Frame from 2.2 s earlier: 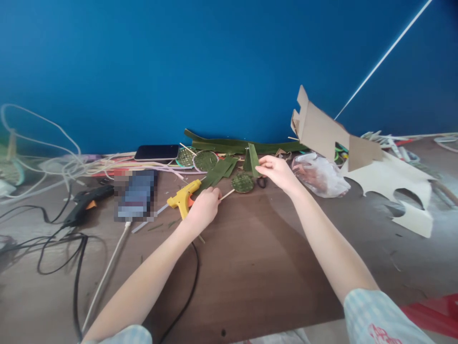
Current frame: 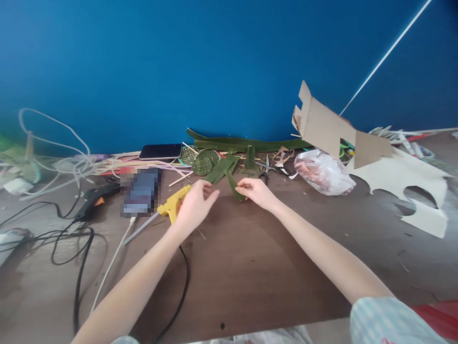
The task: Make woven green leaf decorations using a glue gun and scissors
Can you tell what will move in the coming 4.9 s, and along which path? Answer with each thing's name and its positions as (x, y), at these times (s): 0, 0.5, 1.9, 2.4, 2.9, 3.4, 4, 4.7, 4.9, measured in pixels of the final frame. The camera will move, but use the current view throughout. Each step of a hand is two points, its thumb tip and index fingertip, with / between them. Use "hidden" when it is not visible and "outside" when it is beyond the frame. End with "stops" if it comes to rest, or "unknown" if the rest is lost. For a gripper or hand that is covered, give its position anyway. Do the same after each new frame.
narrow green leaf strip: (234, 186) (233, 195) (238, 194) (237, 196) (238, 196) (236, 200) (238, 196) (235, 205) (235, 205)
left hand: (215, 192)/(210, 188) (232, 195)/(227, 201) (233, 196)/(234, 199) (233, 198)/(233, 202) (235, 198)/(234, 203) (228, 191)/(227, 196) (235, 197)/(234, 197) (226, 197)/(225, 187) (227, 196)/(228, 188)
right hand: (235, 189)/(238, 191) (235, 198)/(238, 201) (239, 195)/(241, 197) (239, 197)/(240, 200) (240, 196)/(242, 199) (242, 191)/(244, 193) (238, 194)/(242, 195) (236, 199)/(234, 189) (239, 198)/(235, 188)

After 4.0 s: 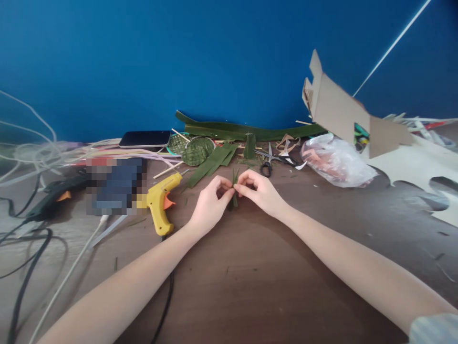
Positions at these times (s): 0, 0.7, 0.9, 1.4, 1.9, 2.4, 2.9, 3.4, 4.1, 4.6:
narrow green leaf strip: (235, 188) (231, 200) (231, 200) (235, 197) (243, 187) (235, 181) (233, 182) (233, 184) (225, 183) (226, 188)
left hand: (232, 190)/(230, 190) (221, 191)/(220, 179) (221, 190)/(224, 180) (215, 188)/(223, 185) (229, 191)/(230, 194) (227, 189)/(228, 193) (230, 191)/(229, 194) (229, 191)/(229, 193) (218, 187)/(218, 189) (217, 190)/(220, 183)
right hand: (235, 186)/(240, 187) (233, 193)/(230, 181) (236, 192)/(232, 180) (238, 190)/(239, 167) (237, 189)/(240, 167) (237, 187)/(239, 192) (237, 188)/(238, 191) (237, 190)/(239, 195) (238, 184)/(241, 189) (233, 193)/(231, 194)

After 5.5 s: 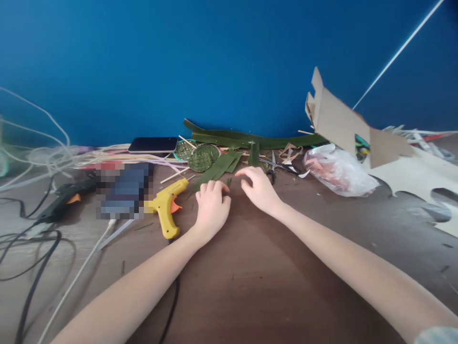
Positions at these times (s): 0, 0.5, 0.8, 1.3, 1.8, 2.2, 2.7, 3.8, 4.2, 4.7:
wide green leaf piece: (231, 163) (226, 165) (227, 159) (240, 159) (235, 198) (229, 192) (230, 191) (203, 176) (212, 177) (231, 189)
left hand: (222, 198)/(228, 195) (227, 200)/(235, 196) (228, 200)/(235, 195) (223, 194)/(229, 188) (234, 188)/(236, 193) (228, 185)/(230, 187) (233, 191)/(232, 179) (211, 182)/(206, 173) (220, 184)/(216, 177) (237, 193)/(234, 182)
right hand: (244, 181)/(234, 178) (224, 164)/(226, 152) (236, 153)/(234, 143) (254, 149)/(255, 142) (237, 181)/(235, 174) (235, 199)/(241, 202) (237, 195)/(242, 200) (235, 191)/(239, 197) (237, 190)/(234, 192) (236, 191)/(242, 194)

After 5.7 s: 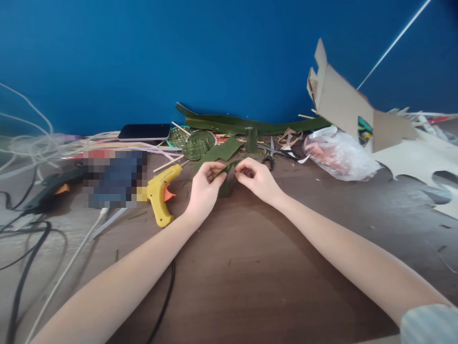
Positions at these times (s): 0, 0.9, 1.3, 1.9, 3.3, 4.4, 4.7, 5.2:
wide green leaf piece: (225, 171) (221, 168) (225, 174) (224, 172) (227, 173) (227, 174) (228, 175) (202, 160)
left hand: (225, 174)/(222, 168) (225, 174)/(226, 169) (229, 177)/(229, 169) (227, 175)/(226, 168) (232, 177)/(228, 176) (232, 176)/(228, 178) (232, 177)/(226, 180) (213, 165)/(211, 165)
right hand: (237, 175)/(240, 177) (234, 173)/(235, 177) (233, 177)/(236, 182) (235, 175)/(237, 179) (234, 174)/(239, 181) (235, 177)/(240, 182) (236, 177)/(241, 182) (242, 167)/(244, 173)

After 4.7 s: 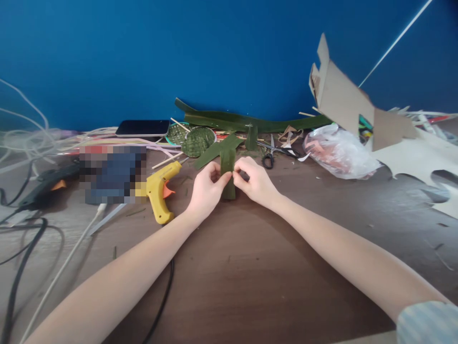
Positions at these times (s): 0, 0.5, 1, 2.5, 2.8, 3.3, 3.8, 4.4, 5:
wide green leaf piece: (228, 172) (201, 157) (223, 168) (209, 167) (223, 174) (228, 173) (202, 155) (222, 165) (228, 169)
left hand: (231, 174)/(226, 177) (213, 162)/(210, 162) (223, 169)/(223, 174) (208, 165)/(214, 163) (223, 172)/(222, 178) (227, 174)/(222, 183) (212, 162)/(209, 174) (221, 169)/(220, 179) (228, 172)/(225, 183)
right hand: (235, 174)/(241, 179) (242, 164)/(244, 170) (234, 169)/(235, 174) (232, 175)/(236, 177) (234, 170)/(235, 177) (234, 174)/(239, 181) (240, 168)/(244, 173) (236, 167)/(235, 173) (234, 173)/(237, 178)

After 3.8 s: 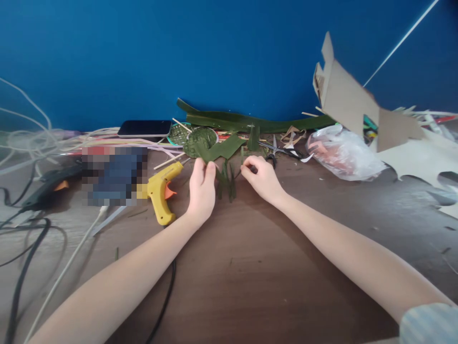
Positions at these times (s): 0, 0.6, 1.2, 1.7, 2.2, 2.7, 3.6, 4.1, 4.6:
wide green leaf piece: (205, 156) (224, 166) (231, 170) (216, 161) (216, 160) (222, 163) (231, 170) (205, 154) (227, 173)
left hand: (214, 163)/(211, 175) (223, 170)/(222, 180) (231, 173)/(228, 184) (215, 164)/(217, 176) (218, 165)/(217, 178) (222, 169)/(222, 180) (232, 176)/(229, 187) (207, 161)/(212, 175) (229, 180)/(223, 178)
right hand: (243, 169)/(246, 174) (238, 168)/(238, 174) (237, 174)/(239, 179) (244, 170)/(245, 172) (238, 176)/(239, 176) (238, 172)/(240, 173) (237, 177)/(241, 180) (247, 166)/(250, 170) (239, 175)/(240, 175)

